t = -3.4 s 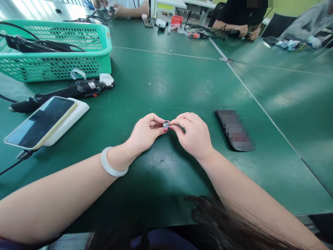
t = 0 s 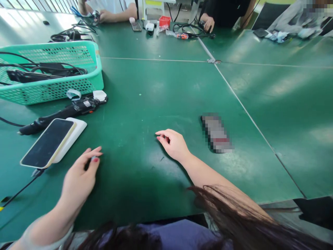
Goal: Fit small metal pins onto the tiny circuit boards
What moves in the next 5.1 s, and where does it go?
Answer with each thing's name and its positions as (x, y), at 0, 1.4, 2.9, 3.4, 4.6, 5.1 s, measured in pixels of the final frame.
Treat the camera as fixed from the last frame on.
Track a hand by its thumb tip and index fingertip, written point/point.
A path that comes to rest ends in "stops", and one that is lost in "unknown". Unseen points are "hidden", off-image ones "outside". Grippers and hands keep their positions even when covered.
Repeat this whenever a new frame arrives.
right hand: (158, 137)/(155, 136) (155, 137)/(154, 139) (154, 140)/(151, 141) (152, 141)/(153, 146) (152, 141)/(151, 143) (153, 141)/(152, 144)

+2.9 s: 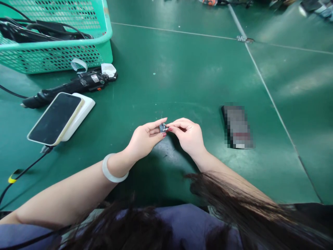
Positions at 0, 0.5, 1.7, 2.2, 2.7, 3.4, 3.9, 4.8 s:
left hand: (168, 134)/(166, 119) (166, 133)/(166, 120) (167, 134)/(167, 120) (168, 134)/(167, 123) (166, 134)/(167, 122) (170, 136)/(170, 126) (163, 126)/(164, 121) (167, 130)/(163, 123)
right hand: (169, 127)/(165, 127) (167, 128)/(168, 133) (168, 127)/(166, 129) (169, 128)/(167, 130) (169, 128)/(167, 131) (168, 129)/(168, 133) (178, 128)/(176, 129) (175, 128)/(173, 132)

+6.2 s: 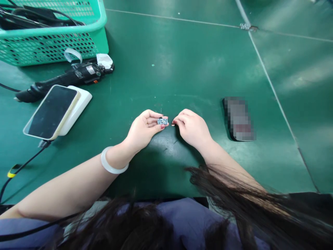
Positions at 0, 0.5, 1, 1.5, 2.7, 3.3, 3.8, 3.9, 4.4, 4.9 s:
tiny dark pin piece: hidden hidden hidden hidden (174, 130) (174, 130) (173, 130) (172, 127) (168, 125) hidden
left hand: (168, 125)/(161, 118) (168, 125)/(161, 119) (170, 127)/(170, 122) (165, 121)/(163, 116) (169, 126)/(162, 119) stops
right hand: (177, 120)/(173, 125) (173, 122)/(172, 126) (171, 123)/(168, 128) (182, 116)/(177, 115) (182, 119)/(180, 121) (181, 117)/(178, 121) (175, 128)/(174, 131) (175, 125)/(173, 129) (172, 123)/(167, 127) (172, 123)/(166, 127)

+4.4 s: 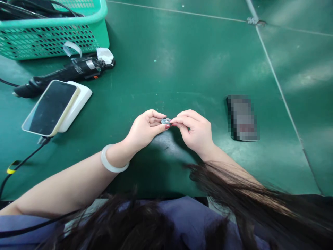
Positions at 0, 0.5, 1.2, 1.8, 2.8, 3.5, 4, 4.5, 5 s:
small flat metal contact pin: hidden hidden hidden hidden (175, 120) (175, 119) (168, 122) (171, 121) (170, 120)
right hand: (174, 121)/(169, 125) (174, 121)/(168, 125) (176, 120)/(168, 124) (174, 121)/(166, 124) (178, 119)/(177, 122) (181, 116)/(178, 121) (174, 119)/(171, 124) (174, 120)/(169, 120) (172, 122)/(170, 120)

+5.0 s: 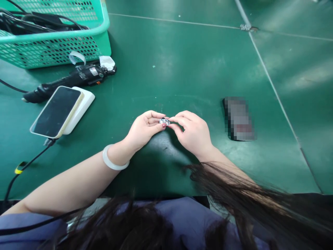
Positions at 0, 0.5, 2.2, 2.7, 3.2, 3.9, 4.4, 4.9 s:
tiny blue-grey circuit board: (164, 122) (163, 122) (89, 138) (84, 144) (103, 134) (158, 113) (163, 117) (166, 120)
small flat metal contact pin: (168, 122) hidden hidden (95, 141) (123, 135) (161, 127) hidden hidden
left hand: (168, 124)/(164, 118) (168, 123)/(163, 119) (95, 138)/(92, 135) (90, 143)/(87, 141) (108, 134)/(107, 131) (161, 110)/(158, 109) (169, 122)/(166, 112) (170, 124)/(172, 115)

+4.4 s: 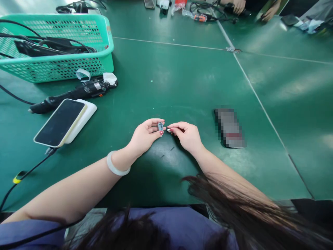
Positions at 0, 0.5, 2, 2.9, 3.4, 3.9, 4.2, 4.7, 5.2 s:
tiny blue-grey circuit board: (160, 127) (164, 130) (166, 130) stops

